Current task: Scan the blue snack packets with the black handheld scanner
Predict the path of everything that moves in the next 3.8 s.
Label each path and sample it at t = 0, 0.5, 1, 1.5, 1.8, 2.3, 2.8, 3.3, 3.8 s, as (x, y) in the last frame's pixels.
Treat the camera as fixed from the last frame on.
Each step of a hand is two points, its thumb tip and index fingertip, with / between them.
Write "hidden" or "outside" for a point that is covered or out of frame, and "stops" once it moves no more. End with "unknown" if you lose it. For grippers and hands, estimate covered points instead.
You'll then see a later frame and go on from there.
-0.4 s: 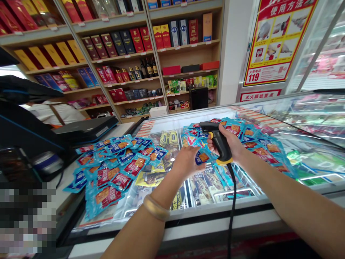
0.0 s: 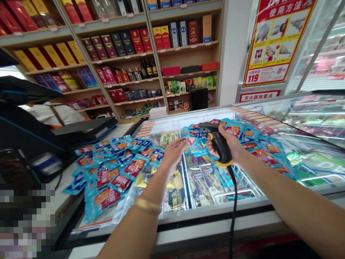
black handheld barcode scanner: (220, 142) (215, 149) (214, 149) (194, 146) (167, 156) (174, 152) (224, 136) stops
blue snack packet: (180, 143) (185, 143) (185, 143) (143, 131) (123, 152) hidden hidden hidden hidden
left hand: (187, 142)/(186, 141) (179, 140)/(187, 141) (179, 140)/(187, 141) (146, 134)/(146, 128) (139, 158)/(135, 148) (145, 153)/(141, 143) (200, 135)/(194, 127) (202, 125)/(199, 125) (207, 143)/(202, 136)
right hand: (218, 127)/(211, 136) (211, 131)/(202, 140) (209, 132)/(201, 141) (192, 129)/(186, 138) (165, 140)/(159, 150) (173, 136)/(167, 148) (225, 121)/(218, 129) (226, 119)/(218, 127) (226, 122)/(219, 129)

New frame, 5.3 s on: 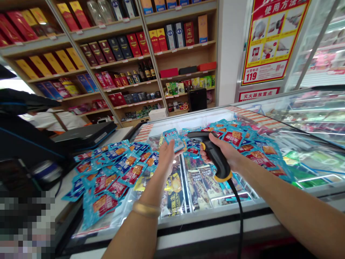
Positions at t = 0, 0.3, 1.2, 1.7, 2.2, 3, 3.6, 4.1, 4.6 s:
black handheld barcode scanner: (216, 154) (199, 155) (166, 163) (205, 144) (220, 141) (222, 140) (218, 148) (211, 151) (166, 169)
blue snack packet: (174, 140) (156, 135) (123, 155) hidden hidden hidden hidden hidden hidden
blue snack packet: hidden hidden hidden hidden (202, 150) (190, 139) (187, 138) (174, 135) (124, 158)
left hand: (174, 139)/(178, 140) (154, 143)/(156, 132) (137, 162)/(130, 151) (176, 150)/(167, 139) (211, 153)/(205, 143) (185, 139)/(190, 140) (188, 138)/(187, 140) (172, 138)/(173, 132) (137, 166)/(129, 154)
right hand: (207, 135)/(202, 146) (195, 138)/(188, 149) (164, 146)/(158, 158) (203, 128)/(197, 138) (220, 125)/(211, 133) (224, 124)/(213, 133) (215, 129)/(207, 140) (208, 132)/(200, 143) (164, 149)/(157, 162)

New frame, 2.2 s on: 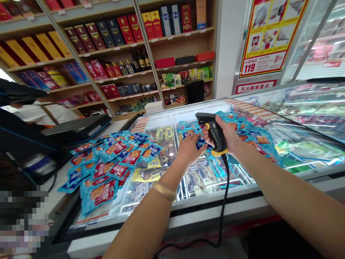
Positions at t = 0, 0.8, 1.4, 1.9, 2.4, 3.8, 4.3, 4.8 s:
black handheld barcode scanner: (215, 132) (218, 130) (214, 138) (206, 141) (162, 159) (212, 132) stops
blue snack packet: (198, 142) (186, 131) (183, 129) (170, 127) (119, 150) hidden hidden hidden
blue snack packet: hidden hidden hidden hidden hidden (187, 136) (178, 138) (172, 130)
left hand: (206, 144)/(201, 134) (181, 130)/(186, 131) (184, 129)/(183, 132) (168, 130)/(169, 124) (133, 158)/(125, 146) (184, 145)/(181, 132) (178, 148)/(172, 131) (173, 131)/(176, 128)
right hand: (216, 116)/(207, 124) (220, 115)/(209, 123) (210, 120)/(203, 131) (204, 123)/(196, 134) (160, 140)/(153, 153) (214, 116)/(205, 125) (215, 116)/(205, 127) (212, 118)/(203, 128)

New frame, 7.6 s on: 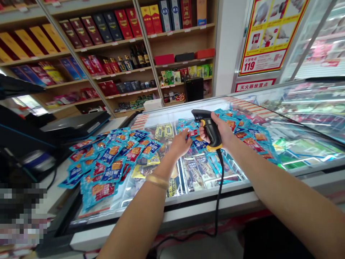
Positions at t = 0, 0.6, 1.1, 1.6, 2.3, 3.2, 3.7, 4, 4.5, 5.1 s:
black handheld barcode scanner: (211, 128) (206, 138) (206, 139) (193, 139) (160, 143) (215, 125) (210, 138) (209, 138) (209, 142) (197, 137)
blue snack packet: (192, 133) (171, 129) (172, 129) (144, 122) (105, 144) hidden hidden hidden hidden hidden
blue snack packet: (199, 144) hidden hidden hidden hidden (199, 141) (175, 133) (174, 132) (172, 134) (145, 125)
left hand: (189, 139)/(189, 131) (169, 130)/(171, 131) (170, 129)/(171, 132) (135, 125)/(139, 120) (119, 143)/(113, 134) (198, 145)/(201, 137) (168, 128)/(172, 133) (169, 129)/(172, 133) (166, 130)/(169, 136) (143, 129)/(146, 121)
right hand: (211, 113)/(203, 121) (199, 122)/(194, 132) (197, 123)/(194, 136) (188, 122)/(182, 132) (161, 127)/(153, 138) (219, 108)/(208, 118) (204, 118)/(199, 131) (201, 120)/(197, 134) (199, 123)/(198, 139) (192, 119)/(186, 131)

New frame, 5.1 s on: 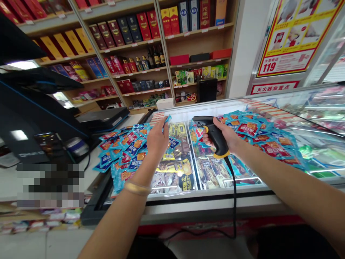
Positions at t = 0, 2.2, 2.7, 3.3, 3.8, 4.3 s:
black handheld barcode scanner: (216, 135) (226, 137) (226, 136) (181, 141) (213, 128) (230, 129)
blue snack packet: hidden (194, 129) (194, 127) (133, 136) hidden hidden
left hand: (166, 124)/(167, 117) (189, 127)/(190, 136) (189, 126)/(191, 136) (138, 136)/(136, 130) (177, 135)/(175, 125) (212, 146)/(212, 136)
right hand: (212, 118)/(206, 129) (223, 120)/(216, 129) (224, 119)/(217, 129) (181, 126)/(175, 136) (214, 114)/(206, 122) (233, 112)/(222, 122)

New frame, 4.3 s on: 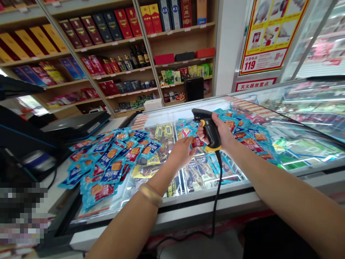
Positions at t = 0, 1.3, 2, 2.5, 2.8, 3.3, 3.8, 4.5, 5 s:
black handheld barcode scanner: (210, 129) (202, 145) (168, 139) (163, 144) (202, 131) (252, 121) (234, 132) (197, 129) (196, 140)
blue snack packet: (197, 142) (167, 133) (101, 123) hidden hidden hidden hidden hidden hidden
blue snack packet: hidden hidden hidden hidden hidden hidden (209, 143) (162, 133) (169, 132)
left hand: (195, 148)/(195, 137) (169, 129)/(170, 132) (102, 131)/(106, 124) (111, 136)/(112, 128) (165, 131)/(164, 121) (235, 138)/(228, 122) (214, 154)/(213, 138) (157, 131)/(160, 135) (169, 136)/(170, 137)
right hand: (212, 112)/(201, 122) (195, 127)/(188, 140) (167, 123)/(160, 134) (161, 128)/(154, 138) (201, 116)/(193, 126) (255, 107)/(243, 115) (235, 118)/(227, 125) (200, 112)/(190, 121) (193, 123)/(187, 134)

